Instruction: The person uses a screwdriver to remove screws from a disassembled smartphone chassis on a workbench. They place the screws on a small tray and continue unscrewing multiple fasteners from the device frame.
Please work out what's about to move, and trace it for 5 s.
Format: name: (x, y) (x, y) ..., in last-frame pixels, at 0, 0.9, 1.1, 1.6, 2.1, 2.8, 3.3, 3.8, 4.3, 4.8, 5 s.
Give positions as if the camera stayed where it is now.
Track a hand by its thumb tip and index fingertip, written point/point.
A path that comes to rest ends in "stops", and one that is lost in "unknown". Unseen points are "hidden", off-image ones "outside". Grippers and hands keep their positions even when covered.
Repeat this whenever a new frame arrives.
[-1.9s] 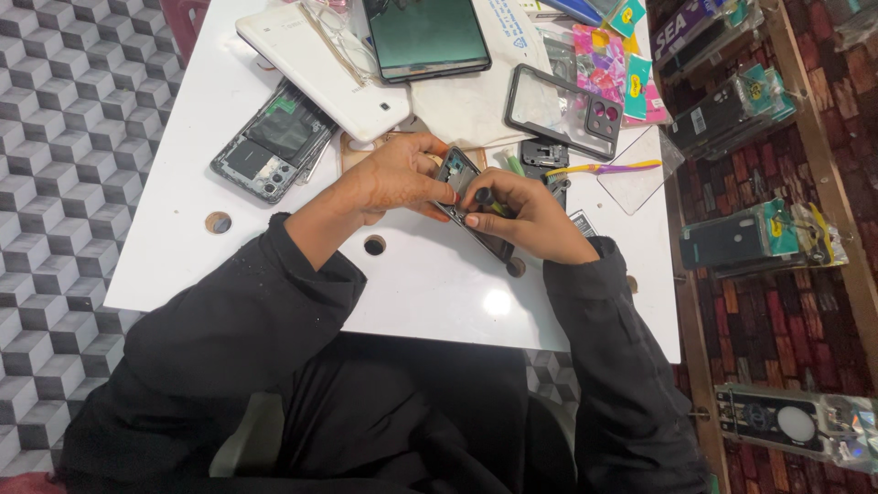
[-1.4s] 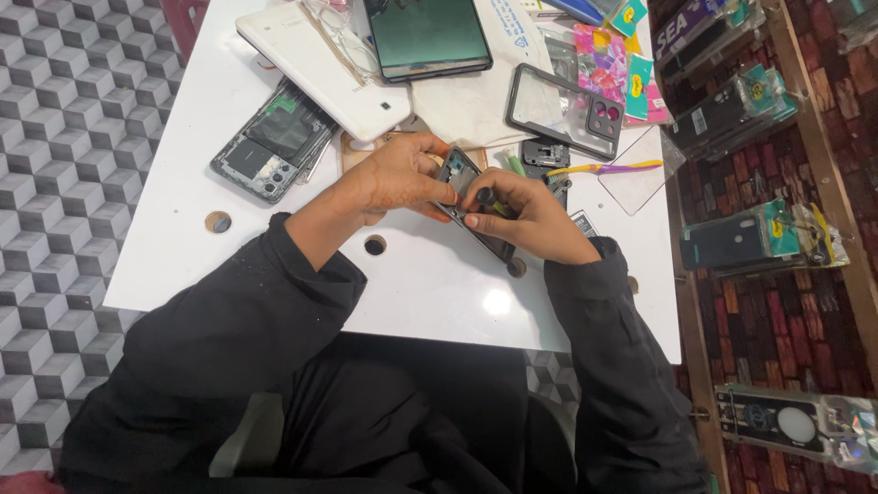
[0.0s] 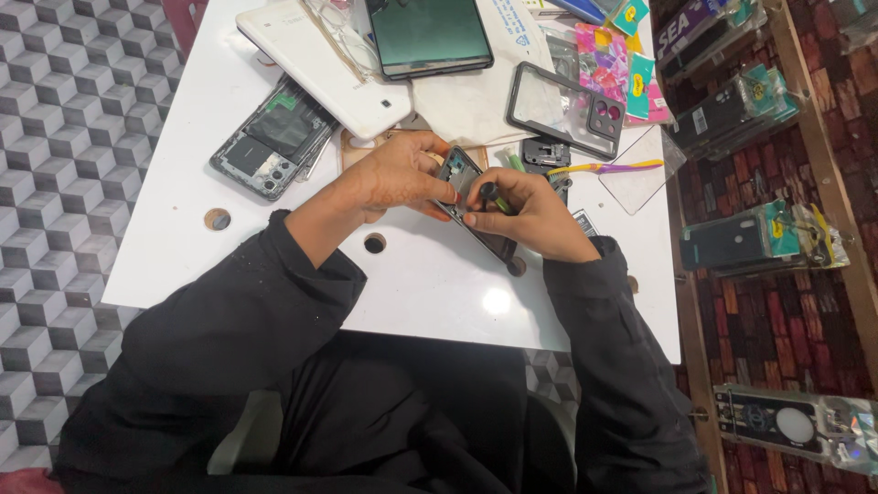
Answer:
disassembled smartphone chassis: (475, 204) (477, 205) (477, 205) (478, 206) (478, 206) (478, 207) (476, 206) (468, 196) (452, 216) stops
small black and green screwdriver: (498, 200) (501, 200) (501, 199) (502, 199) (502, 199) (502, 199) (497, 202) (496, 203) (468, 197) (462, 203) (462, 206)
left hand: (453, 197)/(456, 162) (455, 197)/(457, 159) (456, 197)/(459, 159) (456, 197)/(457, 161) (457, 198)/(460, 160) (457, 197)/(459, 161) (455, 199)/(458, 160) (447, 189)/(451, 151) (419, 227)/(416, 178) (414, 231)/(405, 195) (418, 245)/(400, 199)
right hand: (469, 222)/(473, 207) (472, 224)/(477, 209) (472, 223)/(477, 208) (473, 222)/(476, 207) (475, 222)/(477, 206) (474, 225)/(479, 209) (469, 224)/(472, 211) (472, 210)/(469, 196) (464, 209)/(460, 196) (476, 211)/(453, 203) (462, 214)/(452, 207)

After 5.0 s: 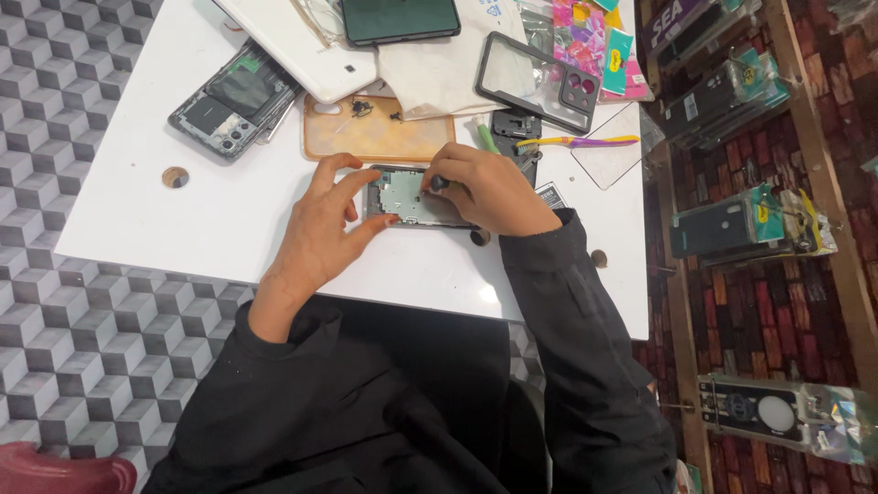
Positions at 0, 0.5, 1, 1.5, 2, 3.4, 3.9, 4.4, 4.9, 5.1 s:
disassembled smartphone chassis: (425, 198) (424, 198) (424, 200) (425, 201) (430, 202) (437, 223) (439, 225) (427, 198) stops
small black and green screwdriver: (439, 184) (427, 193) (428, 178) (441, 175) (440, 166) (432, 197) (439, 199) (444, 215) (451, 218) (450, 221)
left hand: (394, 223)/(378, 177) (396, 234)/(381, 187) (396, 234)/(380, 190) (395, 235)/(379, 192) (419, 210)/(380, 164) (424, 228)/(408, 181) (418, 227)/(410, 181) (405, 222)/(380, 170) stops
right hand: (439, 192)/(428, 184) (437, 195)/(423, 187) (445, 180)/(427, 169) (448, 175)/(437, 159) (453, 168)/(436, 153) (439, 201)/(421, 187) (455, 201)/(423, 192) (463, 216)/(427, 211) (467, 216)/(433, 212) (466, 219)/(434, 215)

